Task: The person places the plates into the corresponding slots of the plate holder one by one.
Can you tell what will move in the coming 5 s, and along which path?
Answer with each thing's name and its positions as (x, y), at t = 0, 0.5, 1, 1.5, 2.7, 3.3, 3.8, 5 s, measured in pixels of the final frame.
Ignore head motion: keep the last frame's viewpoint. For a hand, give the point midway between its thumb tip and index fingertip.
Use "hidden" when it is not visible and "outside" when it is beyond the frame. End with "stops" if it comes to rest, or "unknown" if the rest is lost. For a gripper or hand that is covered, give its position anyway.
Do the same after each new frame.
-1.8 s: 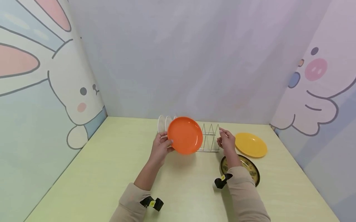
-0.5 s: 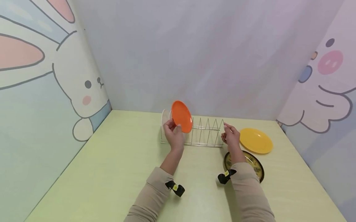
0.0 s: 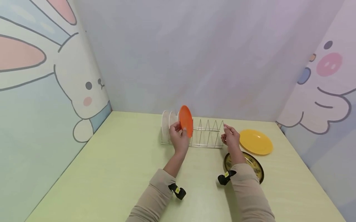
orange plate: (186, 121) (189, 127) stops
left hand: (183, 126) (187, 128) (189, 128) (187, 132) (157, 128) (158, 126) (160, 126) (161, 125)
right hand: (226, 126) (226, 126) (226, 127) (227, 128) (230, 146) (232, 154) (231, 164) (231, 169)

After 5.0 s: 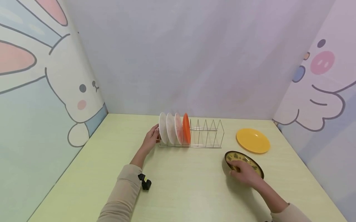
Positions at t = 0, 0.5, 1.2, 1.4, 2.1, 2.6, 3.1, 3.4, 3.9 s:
olive patterned plate with dark rim: (244, 165) (238, 157) (235, 154) (230, 150) (216, 133) (206, 125) (198, 123) (196, 125) (194, 127)
right hand: (230, 169) (239, 161) (241, 157) (237, 152) (226, 134) (214, 126) (202, 125) (200, 128) (195, 132)

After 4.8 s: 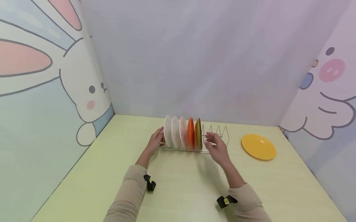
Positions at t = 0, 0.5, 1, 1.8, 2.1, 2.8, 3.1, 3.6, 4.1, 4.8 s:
yellow plate: (259, 147) (259, 147) (259, 147) (259, 145) (259, 145) (256, 142) (251, 140) (246, 133) (231, 125) (210, 125)
right hand: (206, 139) (231, 145) (245, 146) (251, 153) (255, 150) (265, 142) (261, 140) (257, 133) (242, 126) (215, 128)

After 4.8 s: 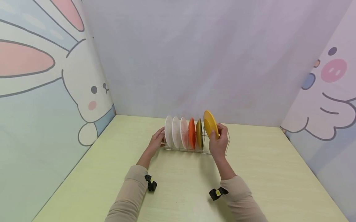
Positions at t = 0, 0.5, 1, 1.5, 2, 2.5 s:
yellow plate: (211, 125) (208, 131) (207, 133) stops
left hand: (165, 130) (165, 130) (165, 130) (159, 132) (168, 139) (169, 136)
right hand: (216, 129) (209, 133) (207, 135) (232, 137) (228, 146) (227, 151)

